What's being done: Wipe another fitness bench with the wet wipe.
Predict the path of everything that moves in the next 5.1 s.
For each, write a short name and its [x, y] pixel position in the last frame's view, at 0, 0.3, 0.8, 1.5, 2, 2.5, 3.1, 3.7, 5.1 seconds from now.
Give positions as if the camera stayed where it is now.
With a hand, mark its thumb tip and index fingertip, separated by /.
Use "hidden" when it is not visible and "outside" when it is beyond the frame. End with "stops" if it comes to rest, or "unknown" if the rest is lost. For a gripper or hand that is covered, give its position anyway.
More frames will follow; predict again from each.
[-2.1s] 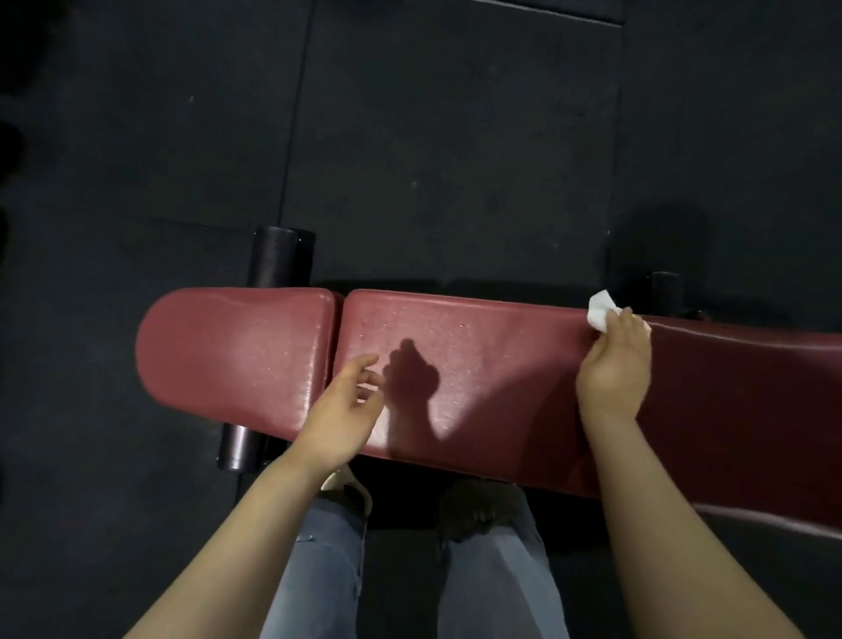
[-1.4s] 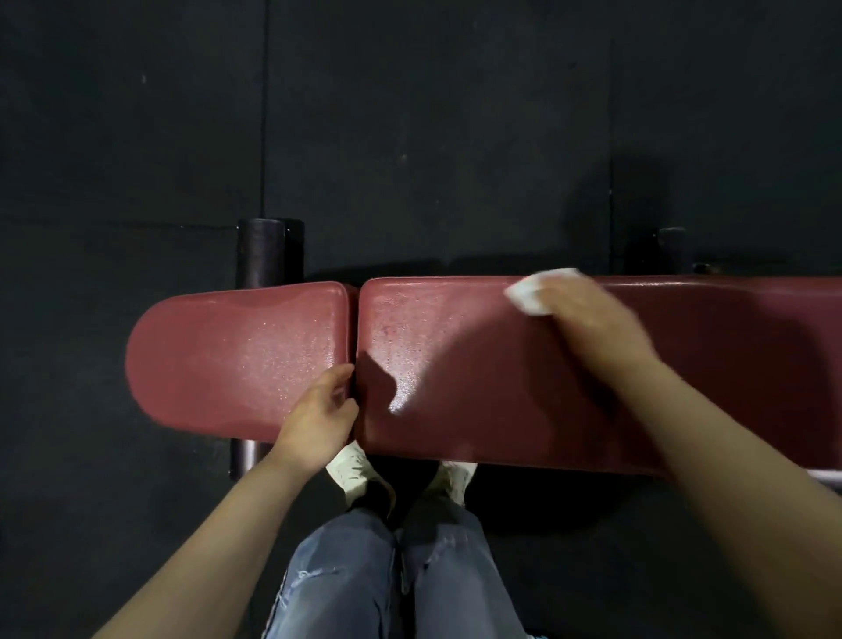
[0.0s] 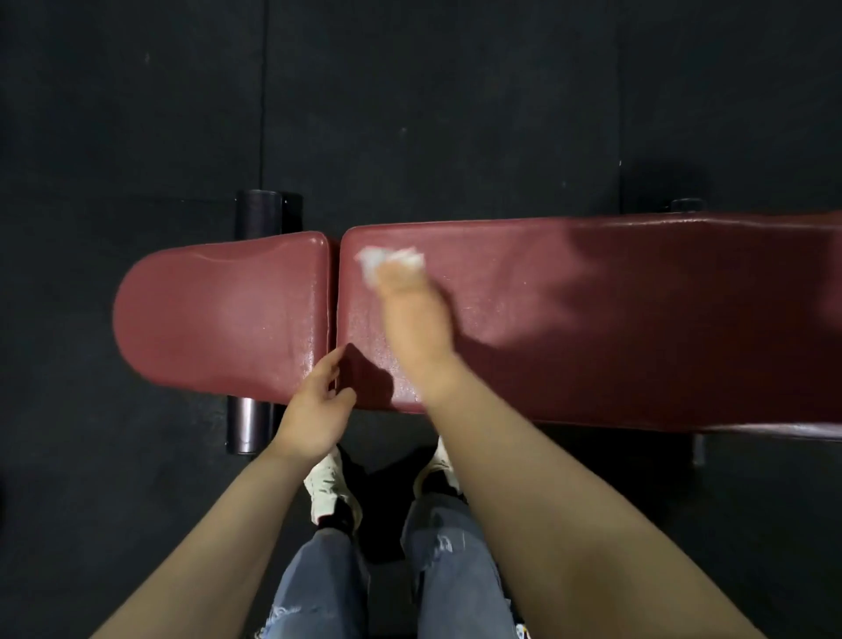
white wet wipe: [389, 262] [501, 269] [328, 338] [384, 334] [384, 337] [706, 377] [671, 384] [482, 388] [413, 378]
left hand: [343, 396]/[341, 349] [330, 429]/[333, 380] [323, 437]/[335, 384] [320, 442]/[335, 384] [326, 439]/[337, 387] [341, 444]/[336, 394] [342, 452]/[341, 401] [339, 457]/[339, 406] [330, 451]/[330, 403]
right hand: [394, 287]/[390, 267] [507, 294]/[480, 276] [341, 364]/[309, 355] [389, 371]/[377, 347] [408, 363]/[387, 335] [701, 415]/[698, 380] [676, 422]/[656, 383] [503, 412]/[476, 390] [426, 420]/[404, 393]

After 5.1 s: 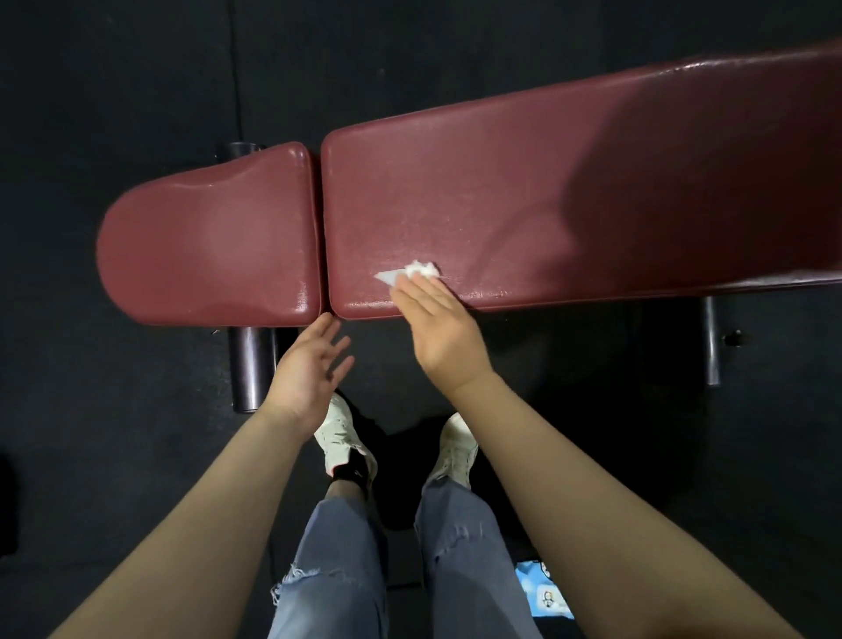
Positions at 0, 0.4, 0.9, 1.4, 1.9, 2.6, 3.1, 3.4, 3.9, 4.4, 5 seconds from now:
white wet wipe: [408, 274] [327, 306] [343, 255] [359, 206] [385, 151] [412, 286] [412, 221] [442, 292] [463, 281] [503, 273] [542, 114]
left hand: [330, 360]/[327, 318] [321, 355]/[322, 313] [330, 346]/[324, 298] [349, 334]/[329, 286] [368, 312]/[335, 285] [381, 303]/[335, 288] [387, 303]/[337, 288] [394, 307]/[353, 267] [413, 306]/[378, 260] [441, 288]/[419, 233] [463, 272]/[441, 214]
right hand: [426, 318]/[400, 291] [349, 318]/[313, 315] unknown

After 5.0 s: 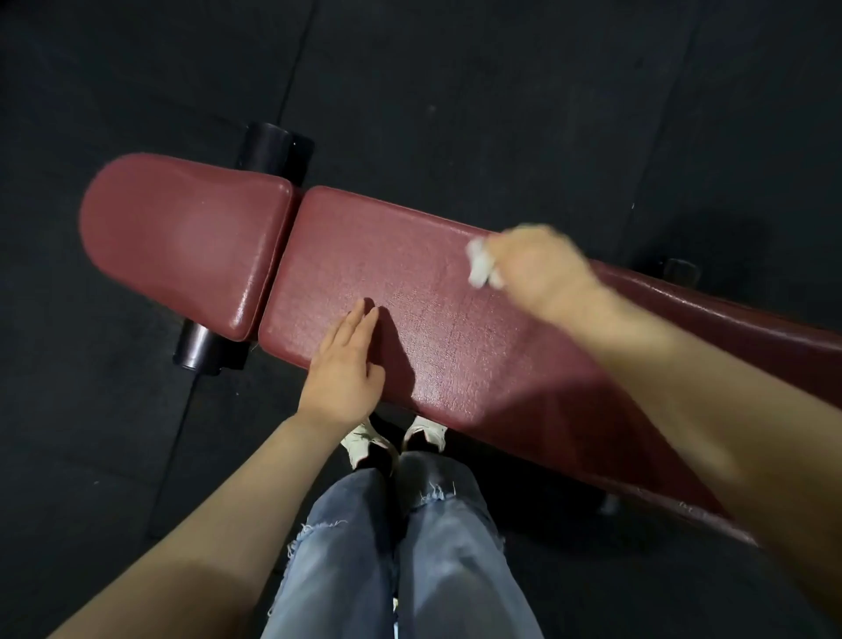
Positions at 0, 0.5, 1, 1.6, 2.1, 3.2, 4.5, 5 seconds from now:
white wet wipe: [483, 264] [503, 286] [541, 305] [538, 418] [576, 434] outside outside [85, 184]
left hand: [366, 365]/[371, 306] [395, 375]/[410, 314] [415, 382]/[411, 309] [413, 382]/[412, 313] [434, 407]/[438, 337] outside outside outside
right hand: [493, 275]/[492, 280] [510, 301]/[496, 316] [550, 313]/[563, 313] [554, 468]/[550, 449] [595, 442]/[595, 450] outside outside [102, 187]/[93, 167]

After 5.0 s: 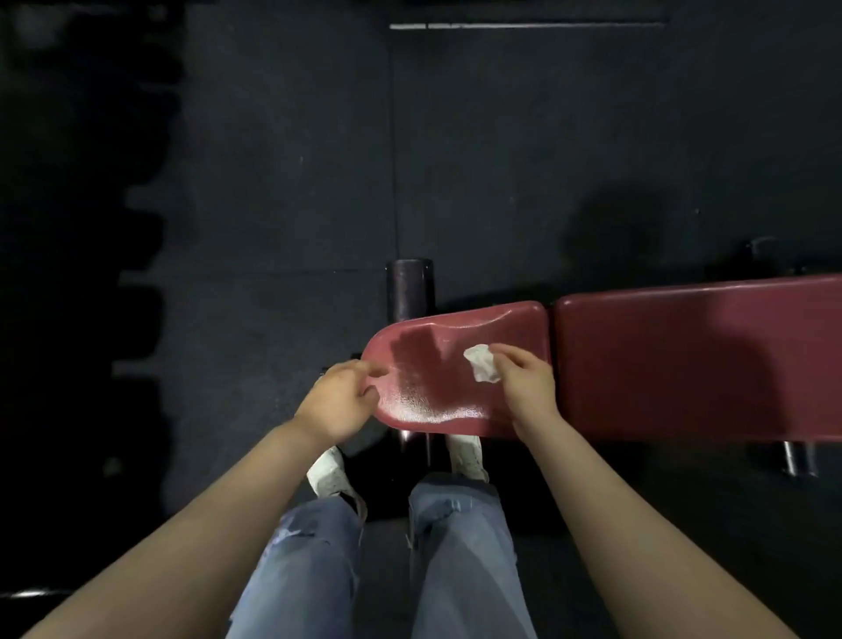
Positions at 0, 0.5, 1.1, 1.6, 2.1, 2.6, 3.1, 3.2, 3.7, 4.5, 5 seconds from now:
white wet wipe: [483, 362] [521, 307] [406, 318] [419, 322] [523, 325] [455, 341] [362, 367] [401, 361] [483, 338] [354, 396] [461, 367]
left hand: [370, 389]/[388, 370] [373, 380]/[385, 366] [355, 388]/[362, 371] [355, 394]/[357, 372] [355, 407]/[364, 378] [354, 421]/[355, 394] [353, 419]/[356, 389] [357, 421]/[360, 387] [359, 417]/[363, 382] [357, 433]/[366, 409] [366, 431]/[366, 403]
right hand: [497, 359]/[487, 348] [530, 303]/[528, 299] [425, 328]/[413, 324] [410, 341]/[403, 331] [535, 339]/[532, 334] [477, 348]/[473, 346] [381, 383]/[363, 360] [429, 366]/[417, 359] [489, 343]/[501, 338] [362, 406]/[356, 400] [463, 379]/[461, 373]

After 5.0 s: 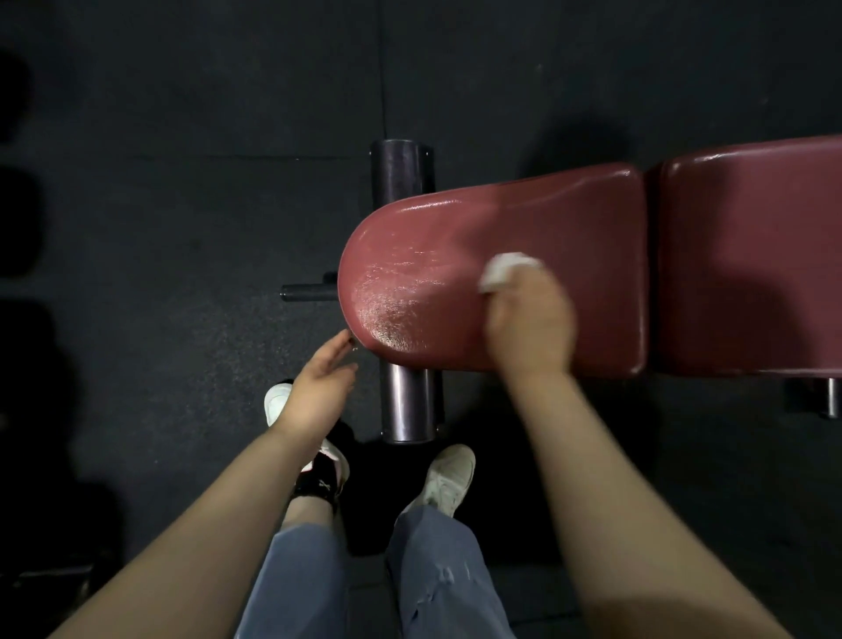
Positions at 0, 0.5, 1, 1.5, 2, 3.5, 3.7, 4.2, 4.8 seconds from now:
white wet wipe: [505, 270] [623, 299] [502, 309] [401, 350] [465, 338] [376, 365] [356, 316] [386, 248] [428, 271]
left hand: [352, 370]/[352, 329] [353, 371]/[349, 325] [359, 373]/[354, 330] [368, 370]/[355, 319] [396, 367]/[376, 329] [334, 355]/[335, 322] [334, 359]/[339, 318] [347, 341]/[343, 289] [365, 335]/[348, 284]
right hand: [510, 288]/[503, 281] [639, 330]/[639, 329] [523, 339]/[516, 336] [421, 376]/[408, 369] [476, 371]/[460, 357] [407, 377]/[400, 379] [357, 314]/[365, 317] [421, 254]/[415, 256] [463, 297]/[452, 297]

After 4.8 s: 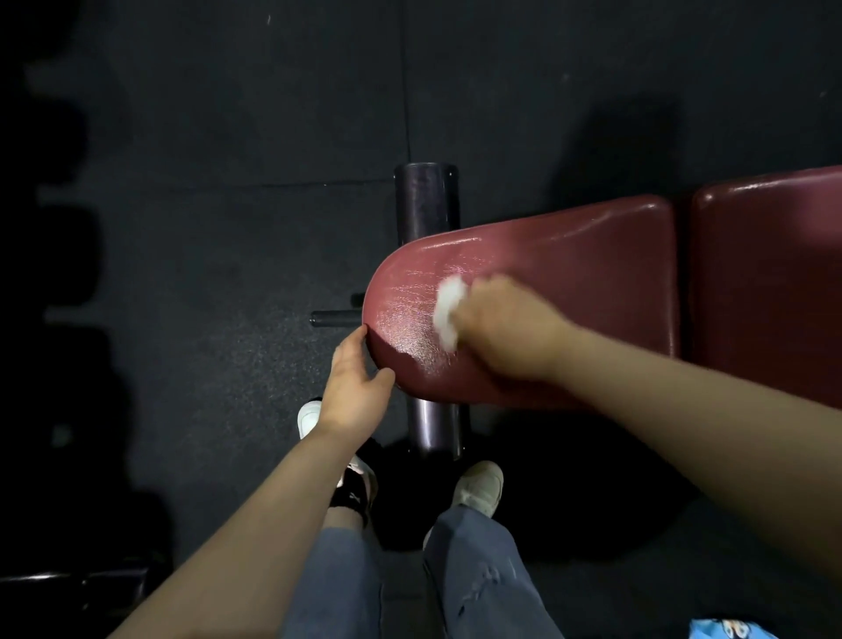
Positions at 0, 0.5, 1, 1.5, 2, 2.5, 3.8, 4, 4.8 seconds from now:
white wet wipe: [449, 311] [461, 347] [503, 346] [540, 381] [568, 243] [607, 205] [686, 487] outside hidden
left hand: [388, 374]/[372, 322] [400, 364]/[383, 299] [423, 363]/[417, 298] [447, 364]/[441, 301] [463, 364]/[460, 297] [470, 368]/[466, 296] [544, 420]/[553, 324] [701, 493]/[731, 346] unknown
right hand: [484, 336]/[473, 336] [505, 366]/[497, 363] [545, 375]/[537, 363] [581, 402]/[576, 397] [601, 276]/[595, 265] [648, 209]/[637, 198] [724, 498]/[719, 498] outside unknown

